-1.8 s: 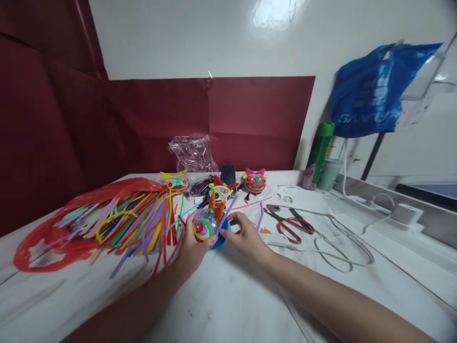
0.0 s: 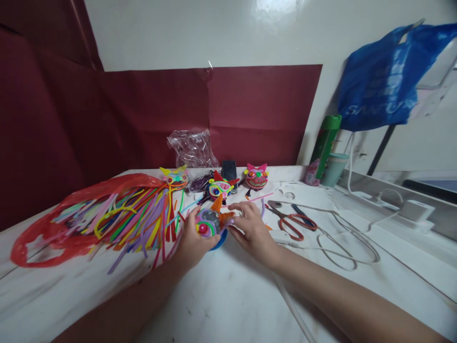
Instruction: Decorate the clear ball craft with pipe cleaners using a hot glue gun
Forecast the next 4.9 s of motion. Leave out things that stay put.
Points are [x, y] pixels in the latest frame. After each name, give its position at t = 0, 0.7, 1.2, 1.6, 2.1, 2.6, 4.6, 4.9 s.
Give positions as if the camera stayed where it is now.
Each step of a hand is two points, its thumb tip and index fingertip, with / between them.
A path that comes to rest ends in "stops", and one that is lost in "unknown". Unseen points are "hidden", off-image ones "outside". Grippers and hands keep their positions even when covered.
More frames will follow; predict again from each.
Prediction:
clear ball craft with orange ears: [211, 224] [218, 230] [209, 224] [212, 227] [214, 229] [214, 231] [215, 226] [215, 235]
light purple pipe cleaner strip: [230, 221] [230, 218] [216, 209] [220, 210] [217, 209] [218, 211] [218, 212] [211, 219]
right hand: [229, 224]/[225, 227] [232, 221]/[234, 220] [225, 227]/[227, 219] [225, 231]/[229, 221] [225, 226]/[229, 218] [224, 230]/[229, 220] [217, 243]/[223, 209] [218, 254]/[218, 214]

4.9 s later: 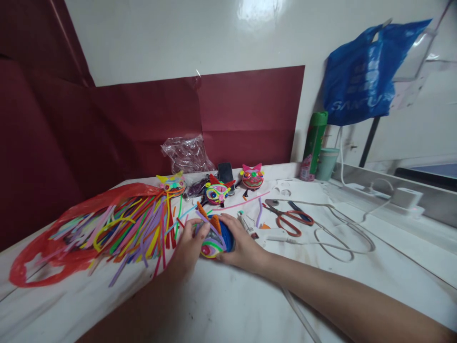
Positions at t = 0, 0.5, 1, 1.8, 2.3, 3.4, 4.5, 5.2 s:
clear ball craft with orange ears: [214, 238] [213, 240] [214, 240] [219, 241] [227, 244] [215, 239] [220, 234] [213, 231]
light purple pipe cleaner strip: [208, 223] [209, 231] [211, 230] [217, 228] [219, 230] [215, 227] [222, 221] [215, 215]
left hand: [207, 223]/[203, 222] [207, 225]/[202, 225] [205, 222]/[200, 226] [208, 226]/[202, 232] [213, 232]/[205, 235] [205, 227]/[206, 219] [210, 230]/[210, 219] [213, 231]/[208, 222]
right hand: [217, 257]/[215, 217] [219, 259]/[213, 220] [222, 258]/[215, 219] [221, 241]/[218, 223] [224, 229]/[227, 219] [233, 230]/[223, 215] [233, 228]/[225, 221] [230, 230]/[220, 221]

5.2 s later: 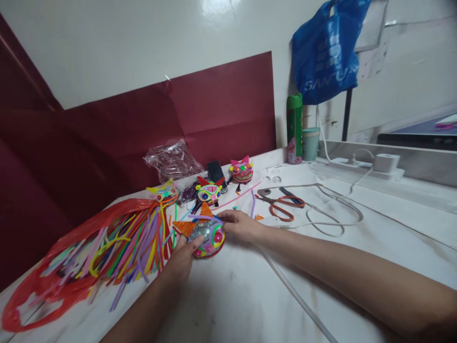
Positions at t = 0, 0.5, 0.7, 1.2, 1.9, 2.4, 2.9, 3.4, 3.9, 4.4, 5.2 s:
clear ball craft with orange ears: [206, 235] [197, 231] [194, 229] [196, 231] [201, 232] stops
white hot glue gun: [246, 228] [246, 228] [242, 224] [246, 226] [236, 226] [235, 231] [236, 227] [235, 229] [235, 232] [231, 236] [230, 236]
light purple pipe cleaner strip: [206, 218] [195, 214] [192, 212] [192, 214] [200, 221] hidden hidden hidden hidden hidden hidden
right hand: [223, 230]/[212, 223] [238, 201]/[232, 200] [259, 225]/[253, 220] [259, 230]/[257, 228] [247, 237]/[239, 245] [245, 241]/[241, 251] [247, 238]/[245, 250] [245, 240]/[244, 251] [245, 242]/[243, 253] [242, 246]/[239, 253] [241, 246]/[238, 255]

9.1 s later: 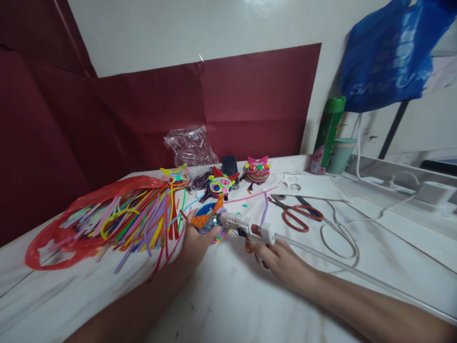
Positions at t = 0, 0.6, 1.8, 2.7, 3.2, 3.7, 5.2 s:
clear ball craft with orange ears: [208, 220] [211, 221] [209, 219] [211, 218] [211, 218] [211, 218] [222, 231]
white hot glue gun: [248, 230] [252, 224] [248, 232] [244, 238] [242, 240] [245, 237] [255, 214]
right hand: [252, 241]/[251, 253] [254, 237]/[254, 249] [251, 244]/[249, 255] [248, 252]/[243, 254] [249, 254]/[248, 259] [250, 250]/[248, 256] [256, 239]/[239, 223]

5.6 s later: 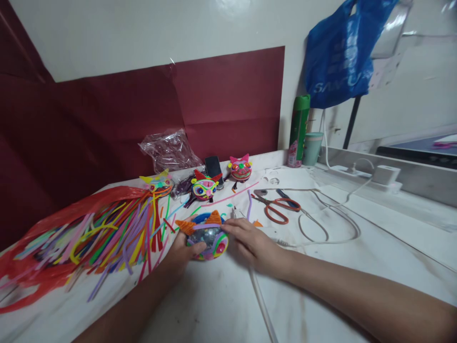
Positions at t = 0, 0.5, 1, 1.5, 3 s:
light purple pipe cleaner strip: [207, 226] [204, 230] [205, 231] [206, 231] [204, 236]
left hand: [205, 242]/[200, 219] [207, 242]/[200, 217] [211, 243]/[199, 213] [200, 228]/[194, 214] [209, 235]/[199, 217]
right hand: [235, 240]/[217, 229] [237, 239]/[218, 231] [235, 244]/[219, 231] [233, 247]/[216, 233] [229, 251]/[213, 236]

